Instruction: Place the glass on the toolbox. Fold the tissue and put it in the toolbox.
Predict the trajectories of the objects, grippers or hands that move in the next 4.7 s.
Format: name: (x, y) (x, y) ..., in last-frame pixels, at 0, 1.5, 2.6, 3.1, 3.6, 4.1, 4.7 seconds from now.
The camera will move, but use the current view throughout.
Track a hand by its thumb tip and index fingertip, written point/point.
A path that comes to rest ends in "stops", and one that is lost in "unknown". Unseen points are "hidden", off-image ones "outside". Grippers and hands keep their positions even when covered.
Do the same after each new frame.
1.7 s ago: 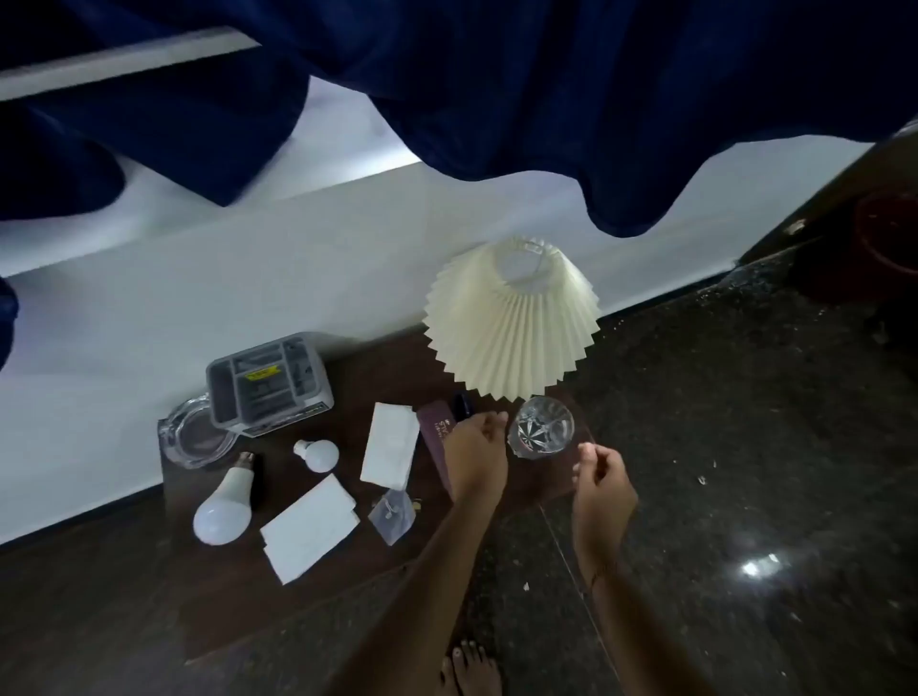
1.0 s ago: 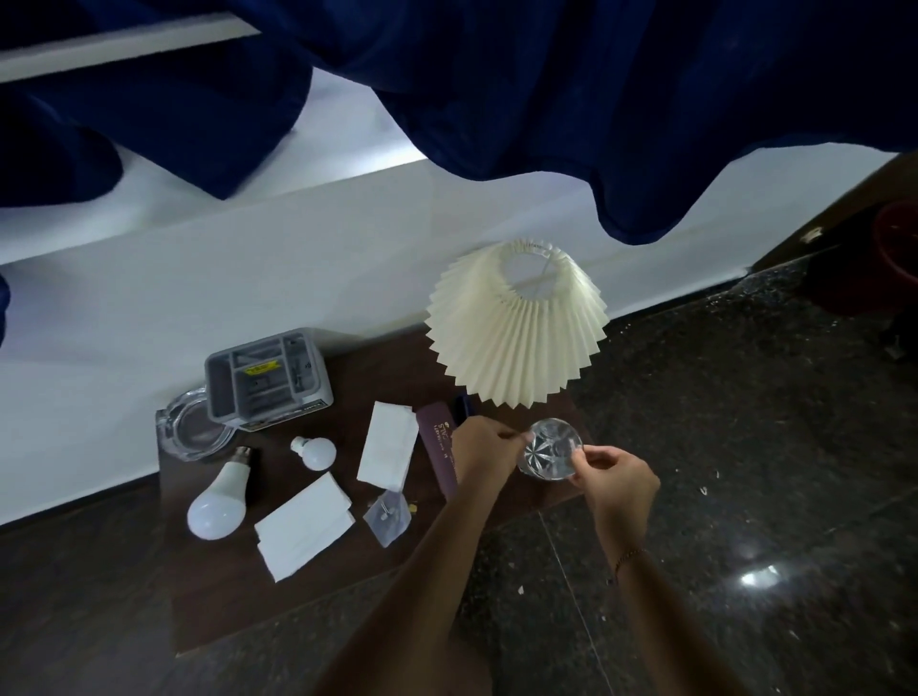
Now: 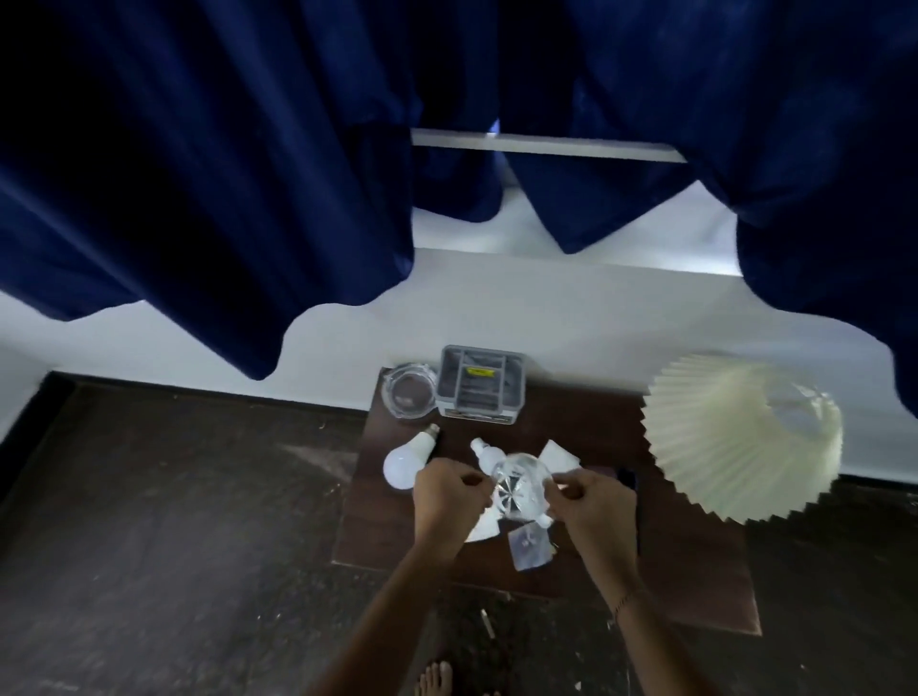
clear drinking glass: (518, 487) (408, 380) stops
smaller white tissue: (558, 461) (558, 461) (558, 461) (561, 467) (548, 469) (554, 429) (531, 365)
left hand: (490, 478)/(490, 495) (386, 367)/(385, 377) (468, 433)/(474, 431) (551, 485)/(544, 458) (546, 465)/(526, 436) (549, 439)/(544, 437) (514, 363)/(524, 374)
right hand: (544, 479)/(546, 482) (427, 364)/(427, 374) (546, 421)/(544, 415) (564, 489)/(565, 479) (562, 483)/(562, 463) (570, 425)/(545, 435) (549, 359)/(520, 368)

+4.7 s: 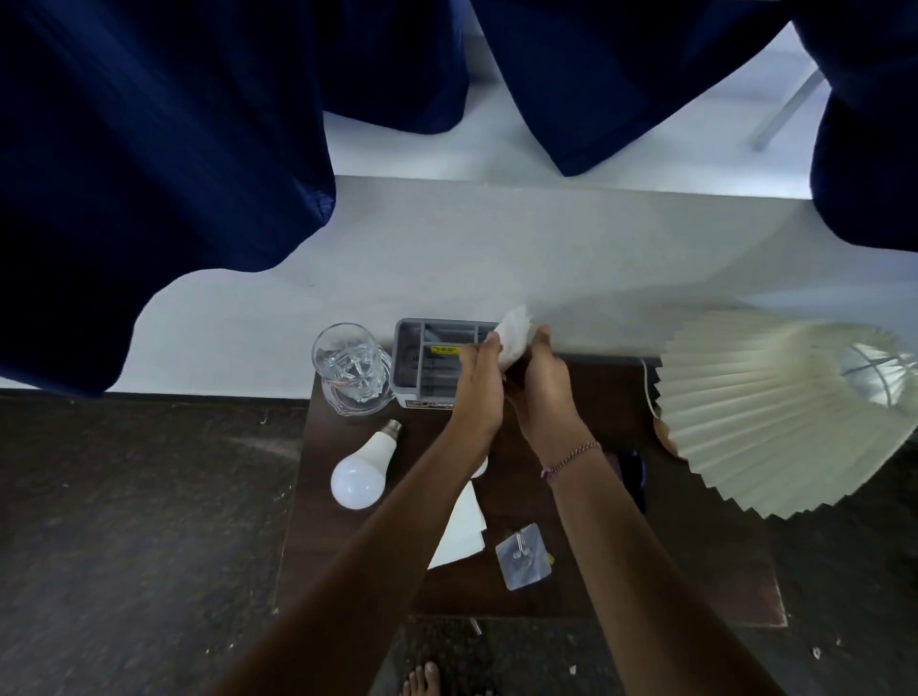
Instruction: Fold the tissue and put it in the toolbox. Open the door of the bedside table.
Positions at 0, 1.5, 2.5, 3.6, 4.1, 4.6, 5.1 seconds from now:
smaller white tissue: (512, 337) (499, 353) stops
larger white tissue: (460, 531) (434, 540) (437, 405) (404, 338) (414, 357) (397, 353) (397, 353)
left hand: (491, 338)/(503, 350) (448, 509)/(436, 501) (409, 388)/(452, 402) (384, 286)/(401, 320) (401, 321)/(427, 361) (431, 459)/(434, 446) (472, 613)/(485, 647)
right hand: (536, 328)/(498, 342) (469, 504)/(458, 521) (477, 394)/(429, 404) (431, 309)/(403, 335) (450, 335)/(421, 352) (506, 442)/(487, 441) (549, 599)/(525, 604)

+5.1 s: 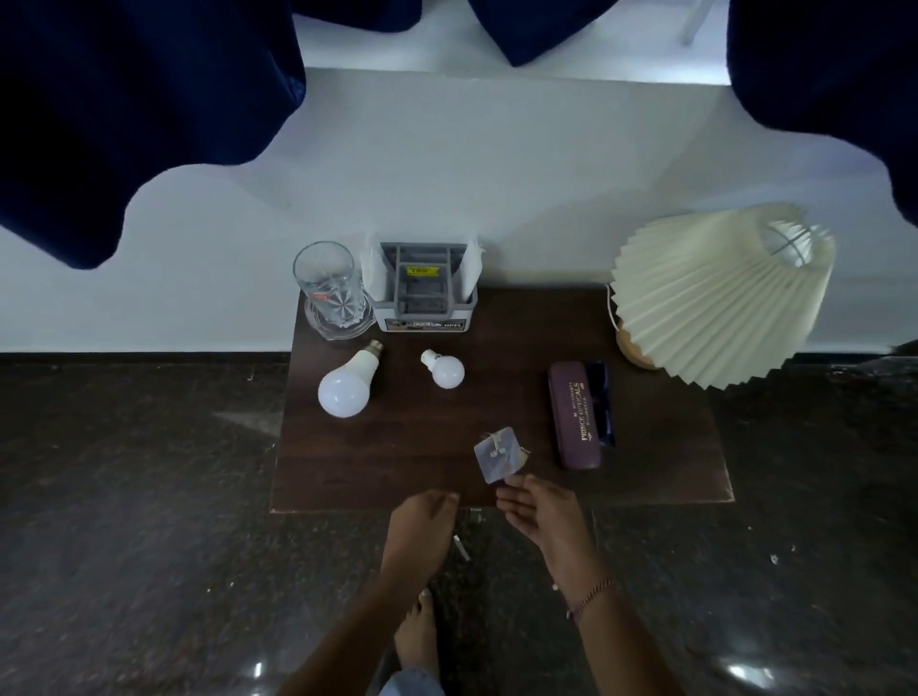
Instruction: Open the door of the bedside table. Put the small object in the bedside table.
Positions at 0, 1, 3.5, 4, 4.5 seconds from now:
dark wooden cabinet door: hidden (390, 507) (276, 569) stops
dark wooden cabinet door: hidden (608, 509) (718, 583) stops
left hand: (453, 491)/(465, 516) (468, 517)/(463, 503) (328, 602)/(347, 594) (459, 439)/(460, 430) (479, 459)/(478, 471)
right hand: (523, 481)/(501, 484) (528, 517)/(521, 512) (712, 602)/(685, 629) (522, 448)/(517, 446) (521, 446)/(516, 435)

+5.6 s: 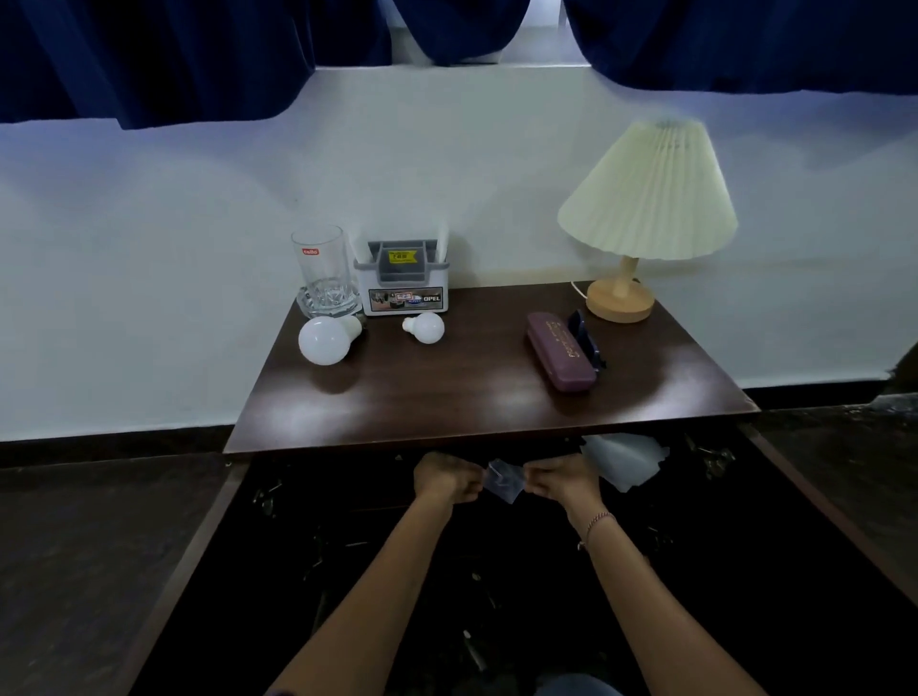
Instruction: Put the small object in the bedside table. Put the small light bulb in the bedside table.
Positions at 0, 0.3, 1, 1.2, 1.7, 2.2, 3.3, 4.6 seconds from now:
small clear adhesive hook: (503, 481) (512, 459) stops
small white light bulb: (425, 327) (425, 327) (425, 327) (425, 327) (425, 327) (427, 331) (463, 480) hidden
left hand: (478, 473)/(479, 478) (479, 449)/(489, 445) (459, 431)/(477, 448) (413, 367)/(435, 375) (395, 332)/(405, 331) (397, 336)/(414, 333) (417, 493)/(430, 479) (428, 476)/(431, 470)
right hand: (529, 477)/(524, 471) (532, 463)/(532, 456) (487, 450)/(477, 444) (470, 381)/(463, 374) (445, 335)/(460, 324) (444, 338)/(447, 326) (485, 485)/(482, 466) (478, 480)/(477, 462)

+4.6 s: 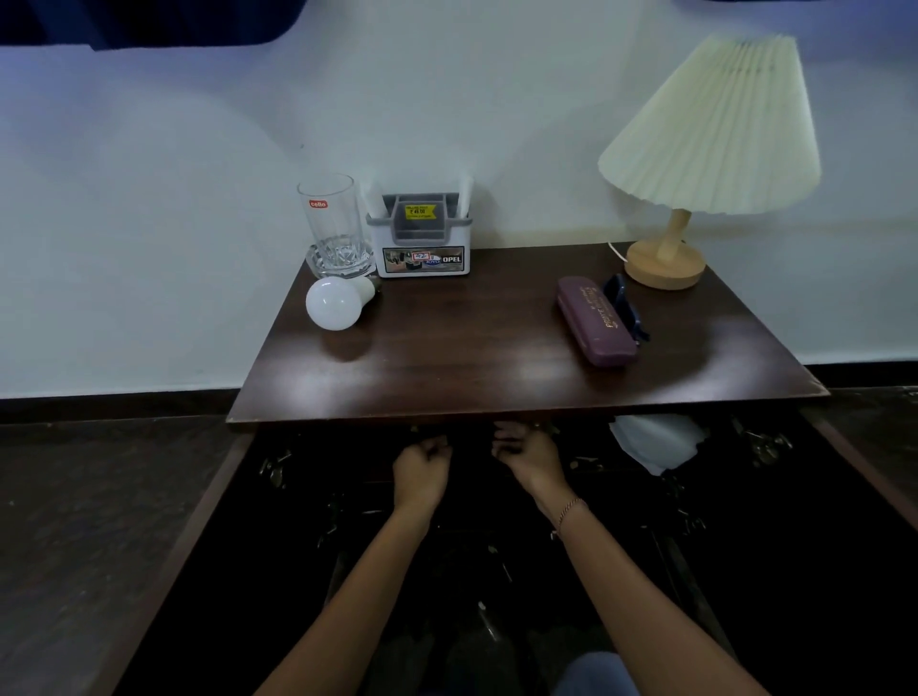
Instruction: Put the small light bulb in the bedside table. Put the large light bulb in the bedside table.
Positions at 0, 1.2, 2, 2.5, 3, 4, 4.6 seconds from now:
large white light bulb: (339, 301) (339, 301) (347, 320) (380, 432) (438, 478) (433, 420) (439, 425)
left hand: (445, 448)/(449, 442) (346, 326)/(345, 319) (334, 341)/(344, 327) (353, 444)/(328, 418) (423, 481)/(399, 472) (414, 425)/(396, 417) (448, 467)/(441, 447)
right hand: (498, 454)/(498, 435) (391, 310)/(401, 285) (402, 310)/(405, 292) (451, 425)/(454, 403) (491, 476)/(492, 460) (473, 433)/(478, 416) (507, 445)/(504, 425)

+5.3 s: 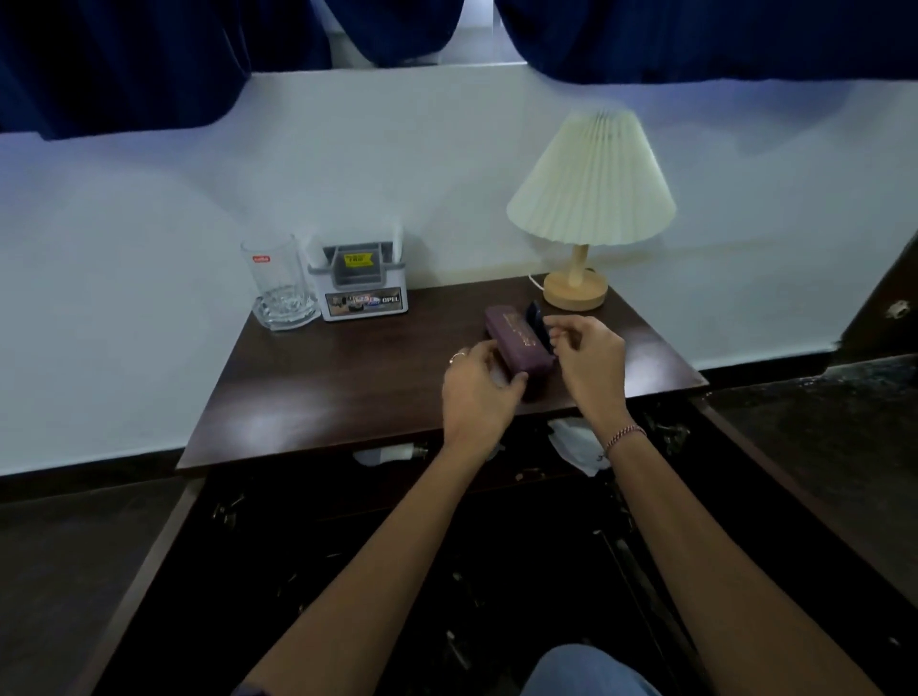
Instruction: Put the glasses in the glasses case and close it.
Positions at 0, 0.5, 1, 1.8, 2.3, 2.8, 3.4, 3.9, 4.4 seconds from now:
maroon glasses case: (518, 343) (514, 334) (444, 365) (412, 364) (426, 360) (428, 349) stops
dark blue sunglasses: (539, 327) (539, 327) (539, 327) (539, 327) (539, 327) (538, 325) (537, 322) (438, 335) (422, 361)
left hand: (522, 374)/(500, 347) (541, 366)/(517, 327) (440, 388)/(438, 356) (418, 377)/(389, 349) (415, 381)/(377, 317) (412, 380)/(385, 323) (393, 353)/(405, 355) (403, 376)/(395, 332) (408, 376)/(389, 330)
right hand: (563, 332)/(546, 321) (574, 320)/(559, 312) (468, 379)/(451, 335) (434, 361)/(422, 331) (432, 343)/(428, 327) (468, 293)/(477, 278) (537, 335)/(549, 340) (462, 344)/(455, 333) (445, 355)/(442, 353)

